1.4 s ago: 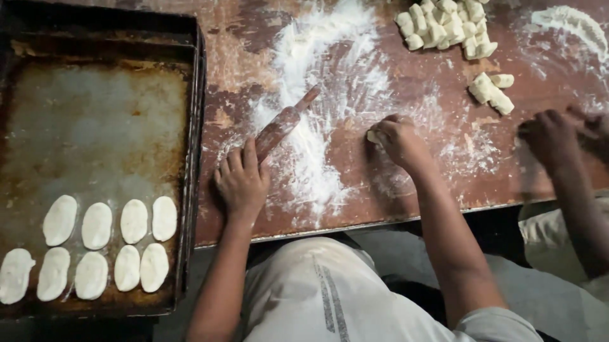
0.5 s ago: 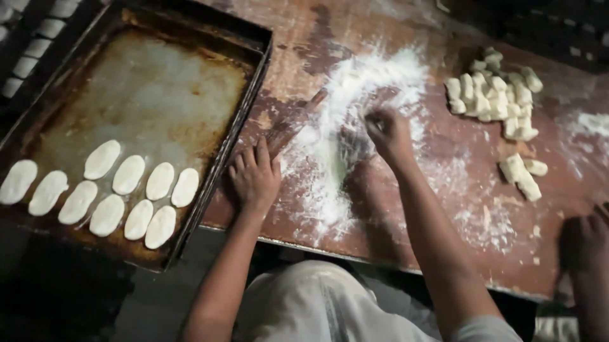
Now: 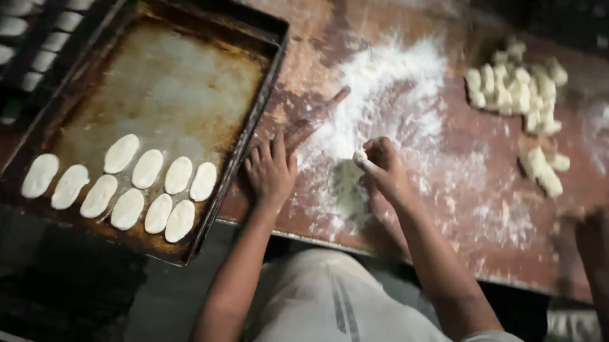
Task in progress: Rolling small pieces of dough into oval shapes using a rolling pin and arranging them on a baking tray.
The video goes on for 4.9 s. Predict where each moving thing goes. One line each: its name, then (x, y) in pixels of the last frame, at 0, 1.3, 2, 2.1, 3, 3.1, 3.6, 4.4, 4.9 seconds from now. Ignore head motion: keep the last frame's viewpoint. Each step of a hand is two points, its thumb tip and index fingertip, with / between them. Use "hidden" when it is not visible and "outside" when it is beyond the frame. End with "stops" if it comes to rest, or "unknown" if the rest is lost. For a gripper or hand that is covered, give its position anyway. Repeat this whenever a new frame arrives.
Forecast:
wooden rolling pin: (304, 128) (325, 145) (315, 141) (315, 141) (318, 128) (318, 131) (324, 131) stops
piece of dough: (361, 157) (375, 180) (86, 135) (83, 139) hidden hidden hidden (118, 141) (118, 141)
piece of dough: hidden hidden hidden hidden (553, 171) (553, 171) (508, 170) (402, 164) (412, 177)
left hand: (293, 155)/(278, 130) (306, 171)/(301, 146) (282, 159)/(272, 144) (280, 158)/(270, 143) (296, 159)/(287, 136) (293, 158)/(284, 137) (299, 154)/(287, 133) (308, 157)/(297, 133) (310, 158)/(299, 134)
right hand: (356, 159)/(364, 150) (383, 172)/(387, 163) (87, 119)/(85, 111) (79, 123)/(79, 115) (512, 151)/(513, 153) (507, 147)/(508, 148) (513, 172)/(514, 168) (406, 169)/(403, 161) (419, 187)/(424, 169)

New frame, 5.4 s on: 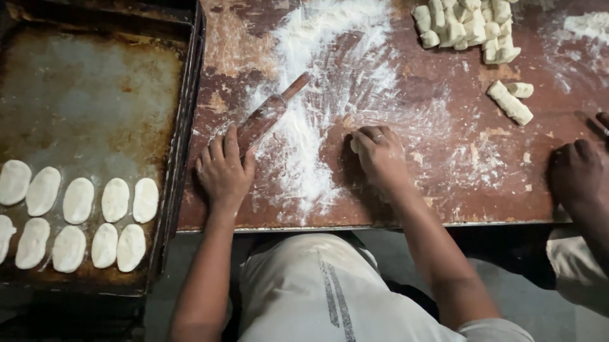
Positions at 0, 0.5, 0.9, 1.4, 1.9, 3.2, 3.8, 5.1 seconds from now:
wooden rolling pin: (262, 120) (262, 120) (262, 120) (262, 120) (338, 163) (251, 131) (258, 130) (254, 121)
piece of dough: (355, 145) (365, 182) (343, 135) (315, 141) (351, 148) (281, 145) outside hidden
left hand: (251, 149)/(231, 125) (252, 150)/(231, 128) (247, 145)/(222, 127) (243, 144)/(218, 125) (311, 178)/(301, 152) (251, 150)/(238, 132) (184, 140)/(179, 141) (237, 149)/(214, 136)
right hand: (358, 145)/(355, 135) (366, 195)/(361, 185) (352, 147)/(351, 139) (312, 147)/(320, 133) (397, 141)/(405, 125) (288, 135)/(288, 127) outside (492, 108)/(498, 100)

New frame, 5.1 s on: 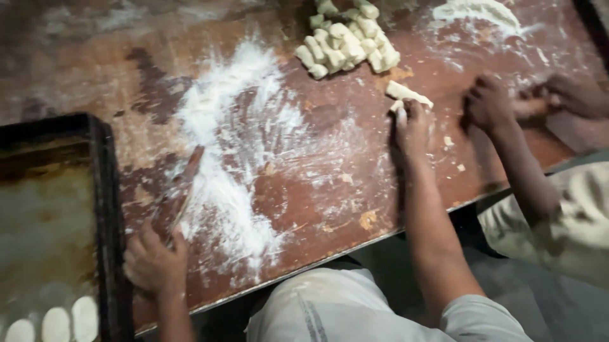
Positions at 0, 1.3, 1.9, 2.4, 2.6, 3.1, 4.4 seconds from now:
wooden rolling pin: (177, 199) (179, 207) (179, 207) (279, 196) (292, 198) (182, 212) (192, 194)
piece of dough: (398, 106) (218, 147) (268, 213) (285, 205) (285, 205) (272, 204) (88, 254)
left hand: (175, 228)/(147, 225) (190, 226)/(158, 219) (197, 229)/(168, 217) (270, 200)/(256, 195) (280, 209)/(270, 197) (190, 233)/(168, 220) (192, 221)/(167, 209)
right hand: (402, 111)/(405, 103) (249, 143)/(239, 138) (300, 196)/(300, 182) (321, 153)/(324, 136) (332, 157)/(334, 145) (284, 188)/(284, 178) (329, 100)/(336, 92)

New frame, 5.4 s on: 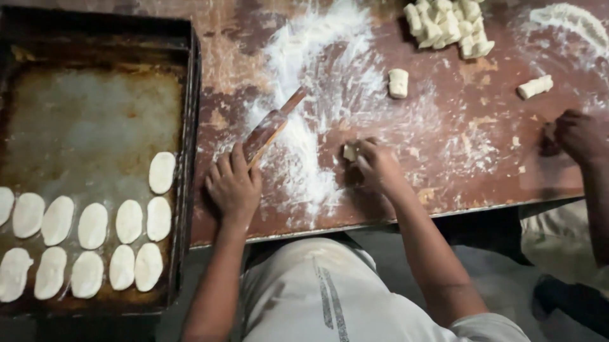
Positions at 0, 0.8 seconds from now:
piece of dough: (350, 152) (353, 133)
right hand: (362, 149)/(360, 141) (341, 134)/(340, 127)

